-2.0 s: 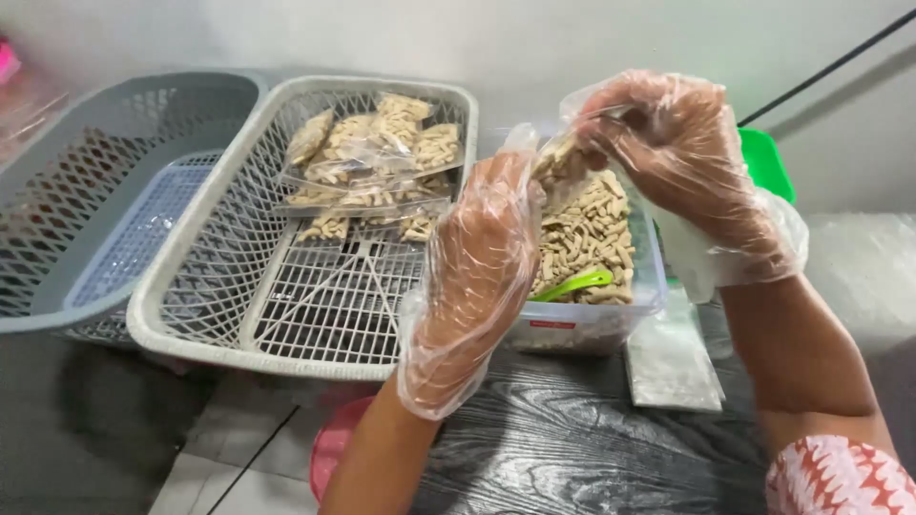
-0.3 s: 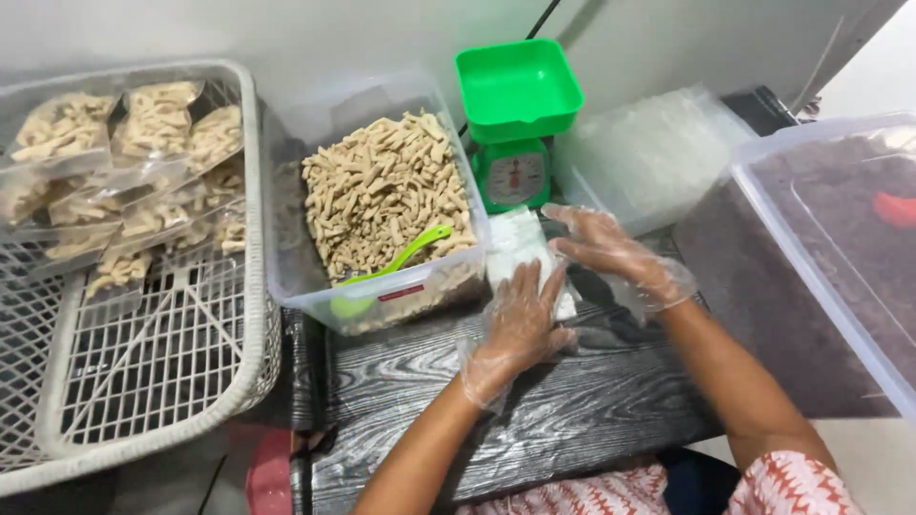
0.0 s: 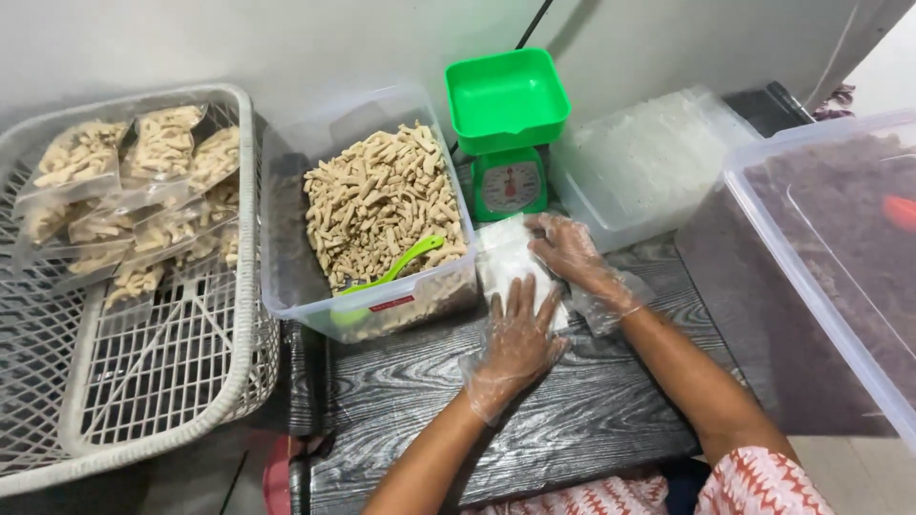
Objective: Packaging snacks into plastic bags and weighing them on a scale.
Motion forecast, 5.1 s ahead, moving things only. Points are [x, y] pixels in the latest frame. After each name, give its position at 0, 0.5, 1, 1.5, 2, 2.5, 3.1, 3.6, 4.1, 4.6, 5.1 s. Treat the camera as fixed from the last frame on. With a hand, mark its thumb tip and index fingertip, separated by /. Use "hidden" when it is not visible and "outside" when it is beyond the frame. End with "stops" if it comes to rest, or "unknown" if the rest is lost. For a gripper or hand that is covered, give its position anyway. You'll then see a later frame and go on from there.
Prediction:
clear zip bag: hidden [542, 216] [351, 217] [418, 190] [688, 61] [641, 150] hidden hidden hidden hidden hidden
clear zip bag: hidden hidden hidden hidden hidden hidden hidden [531, 259] [655, 154] [662, 110] [638, 152]
left hand: [567, 343]/[559, 288] [548, 298]/[490, 214] [390, 226]/[255, 120] [374, 212]/[326, 159] [428, 236]/[413, 204] stops
right hand: [530, 244]/[526, 225] [576, 194]/[604, 156] [388, 242]/[401, 170] [480, 196]/[472, 202] [727, 71]/[716, 77] [631, 168]/[628, 169] [543, 222]/[564, 205] [553, 233]/[565, 225] [708, 124]/[711, 118] [716, 82]/[708, 75] [595, 151]/[607, 147]

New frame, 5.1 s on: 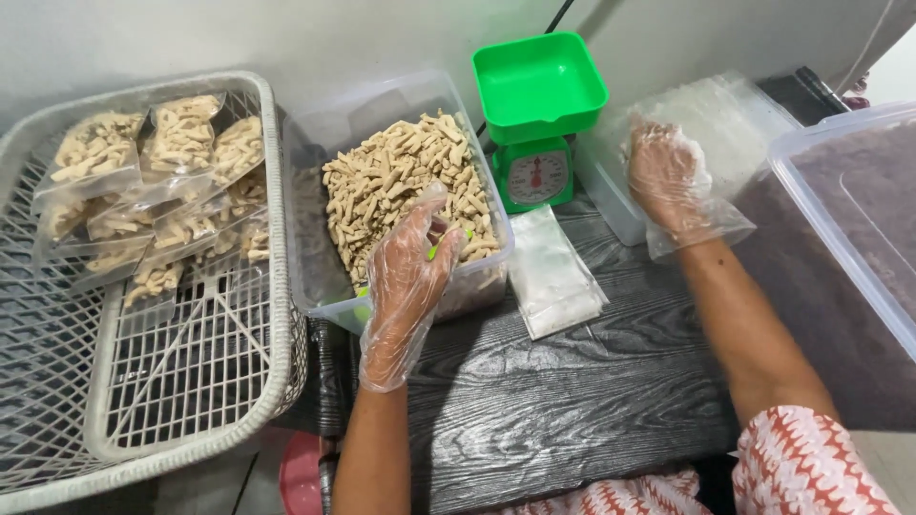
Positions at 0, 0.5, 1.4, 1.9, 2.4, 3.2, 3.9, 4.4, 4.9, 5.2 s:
clear zip bag: hidden hidden hidden [579, 217] [700, 87] [673, 144] hidden hidden hidden hidden
right hand: [627, 139]/[638, 135] [580, 194]/[602, 173] [548, 260]/[564, 241] [599, 215]/[599, 198] [764, 67]/[746, 65] [586, 171]/[615, 139] [553, 246]/[564, 229] [551, 243]/[554, 231] [550, 247]/[555, 227] [547, 246]/[548, 227]

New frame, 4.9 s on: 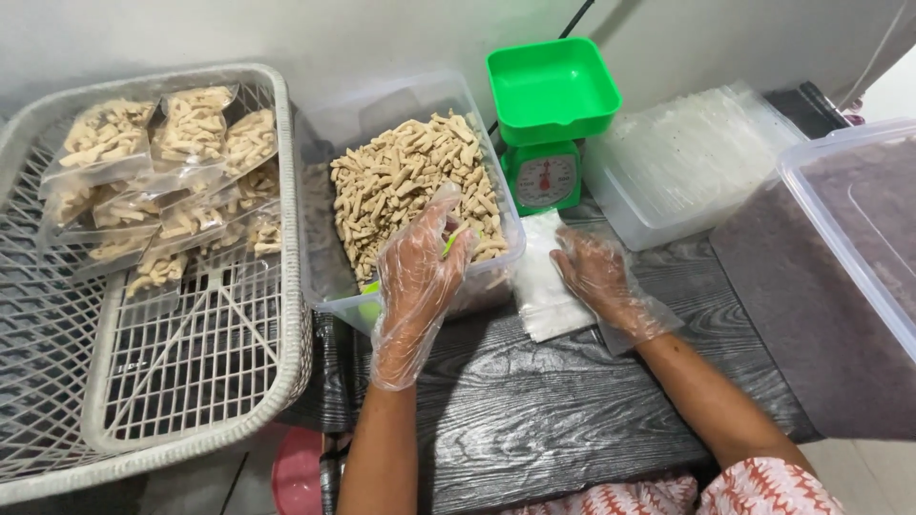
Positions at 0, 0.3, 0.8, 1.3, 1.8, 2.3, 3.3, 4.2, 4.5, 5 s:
clear zip bag: hidden hidden [548, 272] [560, 256] [583, 243] [737, 104] hidden hidden hidden hidden
clear zip bag: hidden hidden hidden hidden hidden hidden hidden hidden [549, 275] [572, 243]
right hand: [554, 250]/[560, 231] [552, 249]/[554, 230] [545, 253]/[550, 218] [588, 218]/[588, 218] [609, 202]/[609, 213] [799, 72]/[789, 75] [574, 194]/[596, 170] [544, 257]/[553, 225] [547, 254]/[555, 206] [596, 226]/[604, 203]

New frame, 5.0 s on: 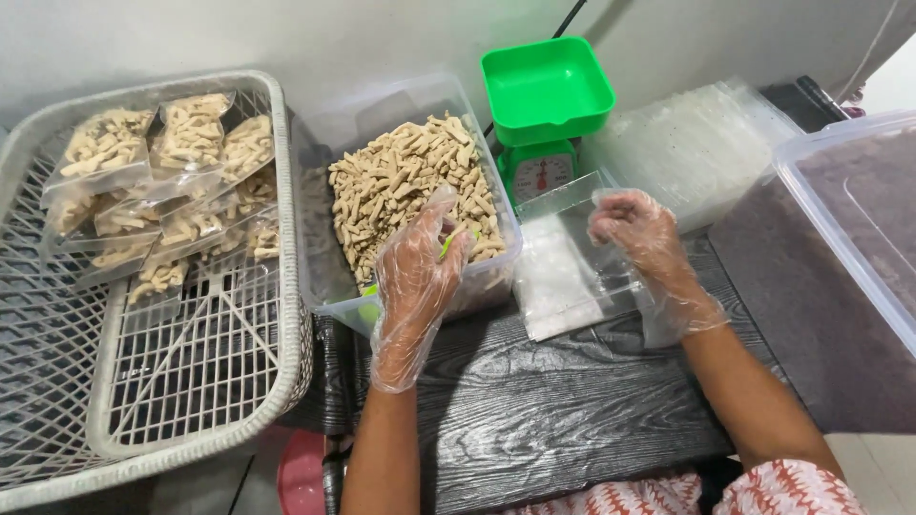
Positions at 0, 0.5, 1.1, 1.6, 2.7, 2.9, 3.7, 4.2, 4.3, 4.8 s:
clear zip bag: [571, 243] [659, 185] [696, 147] hidden hidden hidden hidden hidden hidden hidden
clear zip bag: hidden hidden hidden hidden [556, 257] [574, 243] [703, 94] [671, 148] hidden hidden
right hand: [594, 226]/[602, 203] [695, 147]/[702, 145] [639, 121]/[642, 123] [573, 181]/[602, 145] [566, 237]/[569, 226] [601, 215]/[606, 207] [757, 73]/[748, 70] [590, 161]/[620, 141] [582, 166]/[619, 132] [535, 271]/[566, 244]

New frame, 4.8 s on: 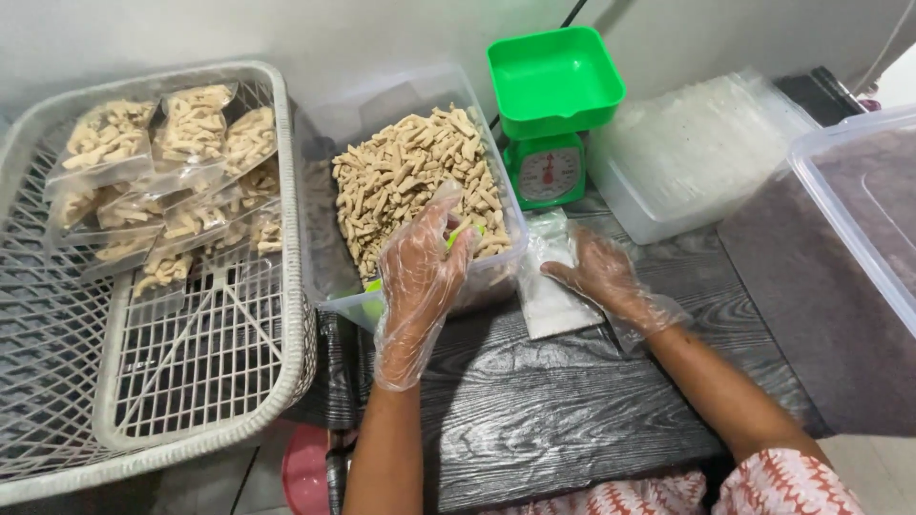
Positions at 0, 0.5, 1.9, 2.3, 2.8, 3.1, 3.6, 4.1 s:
clear zip bag: [555, 272] [561, 257] [577, 228] [597, 208] [577, 229] [516, 275] [519, 318] [591, 283]
left hand: [472, 228]/[458, 198] [475, 229]/[459, 198] [475, 228]/[460, 196] [473, 230]/[458, 196] [486, 236]/[465, 199] [496, 319]/[475, 188] [463, 400]/[428, 173] [540, 323]/[450, 52]
right hand: [542, 267]/[573, 239] [577, 231]/[587, 222] [607, 206]/[611, 203] [634, 188]/[636, 187] [602, 198]/[599, 196] [536, 224]/[529, 220] [521, 233]/[514, 224] [521, 237]/[495, 201]

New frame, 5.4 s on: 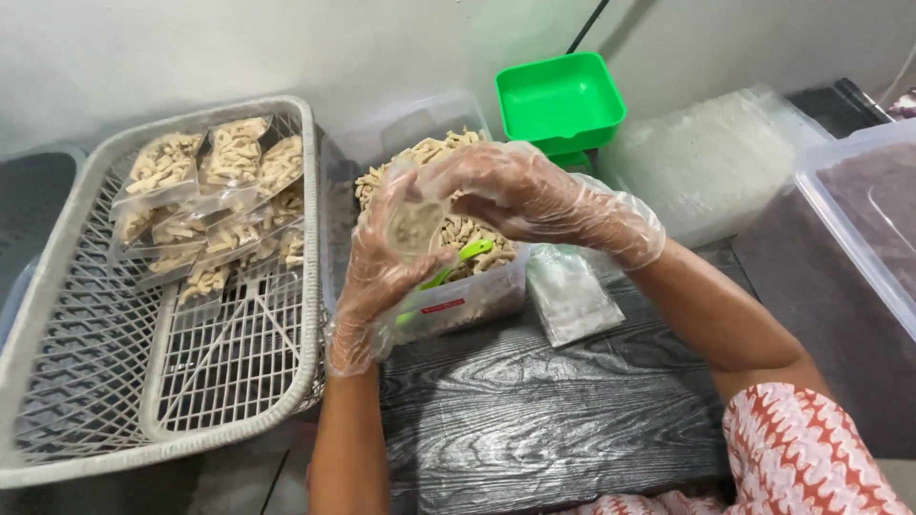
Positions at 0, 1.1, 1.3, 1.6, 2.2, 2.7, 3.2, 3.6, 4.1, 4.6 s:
lime green plastic scoop: [442, 275] hidden hidden [430, 279] [476, 264] [466, 200] [411, 173] [403, 152] [429, 276] [465, 260]
clear zip bag: [415, 229] [375, 220] [374, 218] [370, 220] [371, 222] [375, 224] [384, 230] [377, 224] stops
left hand: [462, 255]/[413, 168] [421, 233]/[358, 181] [415, 229]/[354, 185] [414, 229]/[356, 184] [425, 228]/[371, 184] [406, 233]/[359, 181] [411, 239]/[357, 184] [405, 238]/[357, 183] [423, 231]/[362, 186] [421, 230]/[363, 188]
right hand: [448, 200]/[430, 199] [445, 253]/[456, 245] [437, 260]/[447, 253] [443, 261]/[453, 254] [497, 245]/[508, 226] [498, 177]/[517, 181] [471, 140]/[493, 172] [454, 125]/[477, 157] [442, 245]/[451, 249] [488, 244]/[485, 238]

